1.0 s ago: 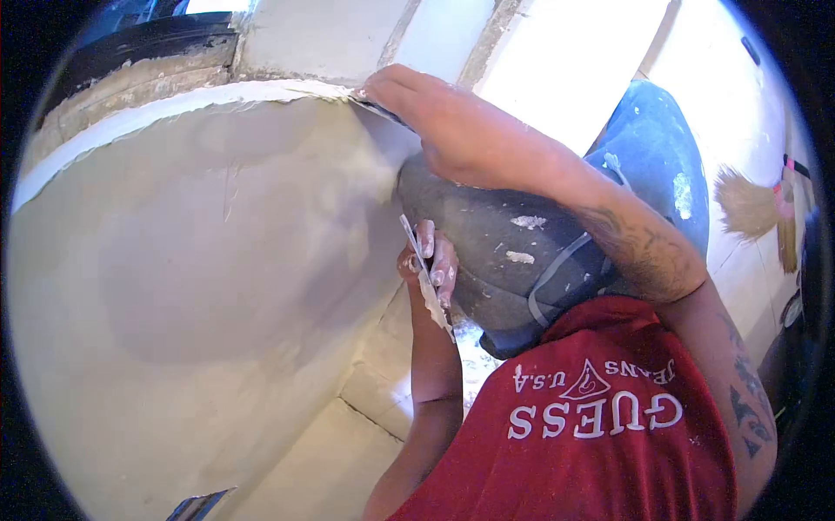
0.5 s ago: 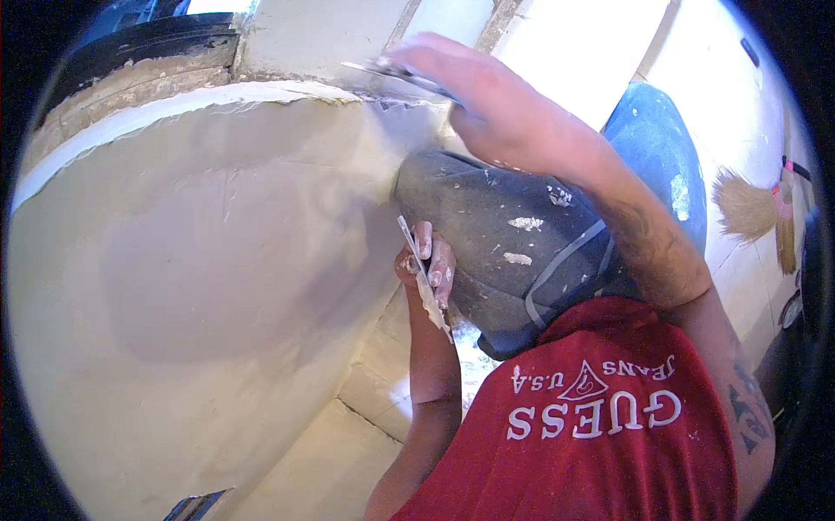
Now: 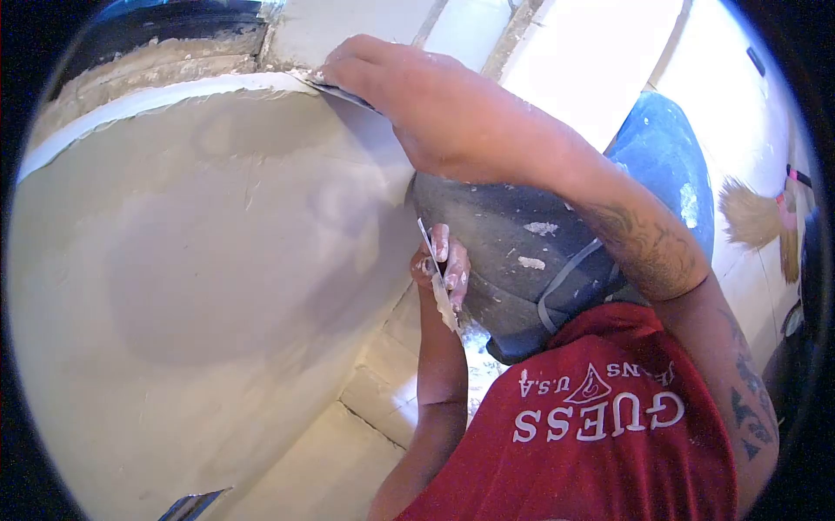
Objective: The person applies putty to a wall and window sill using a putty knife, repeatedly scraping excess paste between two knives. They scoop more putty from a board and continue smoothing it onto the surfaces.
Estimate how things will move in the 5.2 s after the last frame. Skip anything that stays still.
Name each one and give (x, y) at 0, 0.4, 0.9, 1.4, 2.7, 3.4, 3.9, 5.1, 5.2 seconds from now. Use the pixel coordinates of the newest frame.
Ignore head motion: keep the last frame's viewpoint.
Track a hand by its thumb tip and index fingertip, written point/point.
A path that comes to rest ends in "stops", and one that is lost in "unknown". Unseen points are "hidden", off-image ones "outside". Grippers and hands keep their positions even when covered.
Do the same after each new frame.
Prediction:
putty-covered wide metal scraper: (438, 276) (440, 275) (441, 278) (440, 279) (464, 174) (466, 238) (443, 247) (434, 249) (435, 250)
dark metal putty knife: (339, 94) (408, 109) (298, 87) (390, 105) (538, 197) (492, 89) (395, 108) (417, 118) (425, 114)
left hand: (421, 264)/(435, 257) (424, 268)/(437, 255) (425, 268)/(438, 255) (423, 264)/(435, 253) (475, 180)/(458, 158) (441, 237)/(434, 212) (414, 238)/(429, 214) (404, 242)/(425, 208) (407, 245)/(425, 209)
right hand: (396, 112)/(342, 81) (465, 130)/(400, 91) (361, 107)/(307, 80) (454, 134)/(389, 93) (612, 215)/(554, 194) (526, 109)/(480, 75) (438, 130)/(385, 95) (456, 129)/(398, 103) (470, 128)/(412, 103)

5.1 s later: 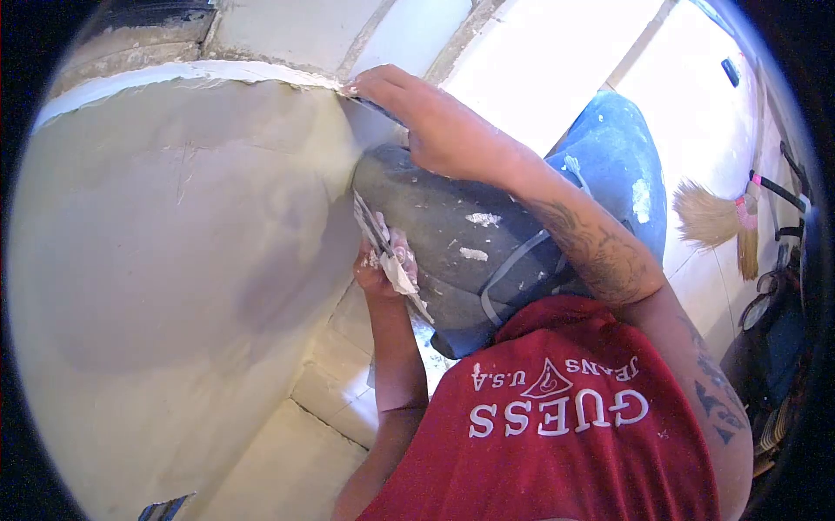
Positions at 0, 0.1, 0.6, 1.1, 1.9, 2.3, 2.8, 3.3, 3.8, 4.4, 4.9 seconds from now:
putty-covered wide metal scraper: (389, 255) (390, 256) (388, 257) (385, 257) (383, 257) (381, 262) (382, 261) (380, 259) (380, 263) (386, 256) (487, 143)
dark metal putty knife: (376, 107) (385, 102) (348, 95) (345, 77) (335, 72) (365, 102) (317, 73) (382, 95) (288, 70) (410, 99) (605, 172)
left hand: (355, 248)/(378, 209) (358, 252)/(378, 211) (354, 242)/(374, 212) (366, 256)/(374, 235) (350, 245)/(373, 214) (349, 250)/(371, 229) (351, 249)/(371, 232) (356, 257)/(371, 239) (355, 256)/(371, 240) (355, 248)/(374, 228) (474, 191)/(448, 151)
right hand: (420, 121)/(356, 89) (435, 120)/(372, 90) (401, 110)/(327, 72) (409, 85)/(331, 45) (403, 82)/(320, 45) (421, 119)/(348, 86) (382, 81)/(294, 44) (448, 121)/(380, 88) (357, 83)/(278, 57) (464, 127)/(408, 96) (620, 229)/(610, 143)

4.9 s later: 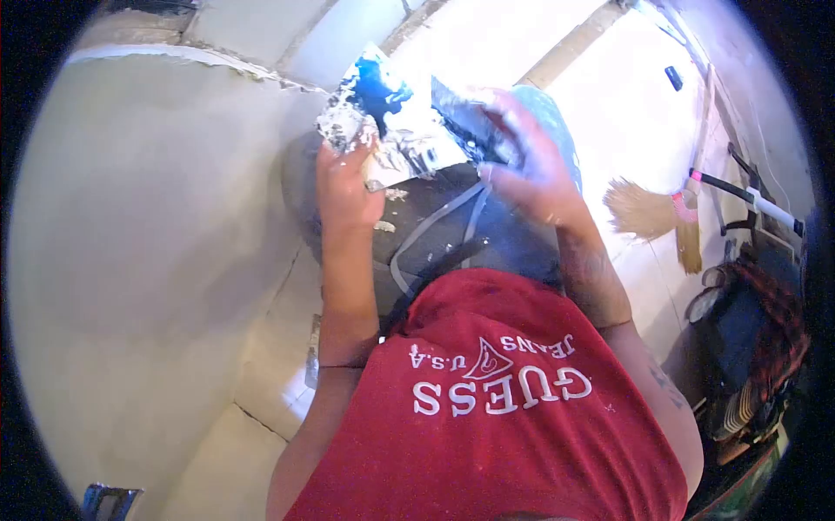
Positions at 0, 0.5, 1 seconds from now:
putty-covered wide metal scraper: (385, 120) (343, 216) (344, 198)
dark metal putty knife: (467, 124) (402, 100) (198, 79)
left hand: (371, 158)/(355, 128) (316, 232)/(315, 193) (325, 210)/(320, 177)
right hand: (490, 172)/(469, 99) (445, 129)/(398, 72) (216, 75)/(161, 60)

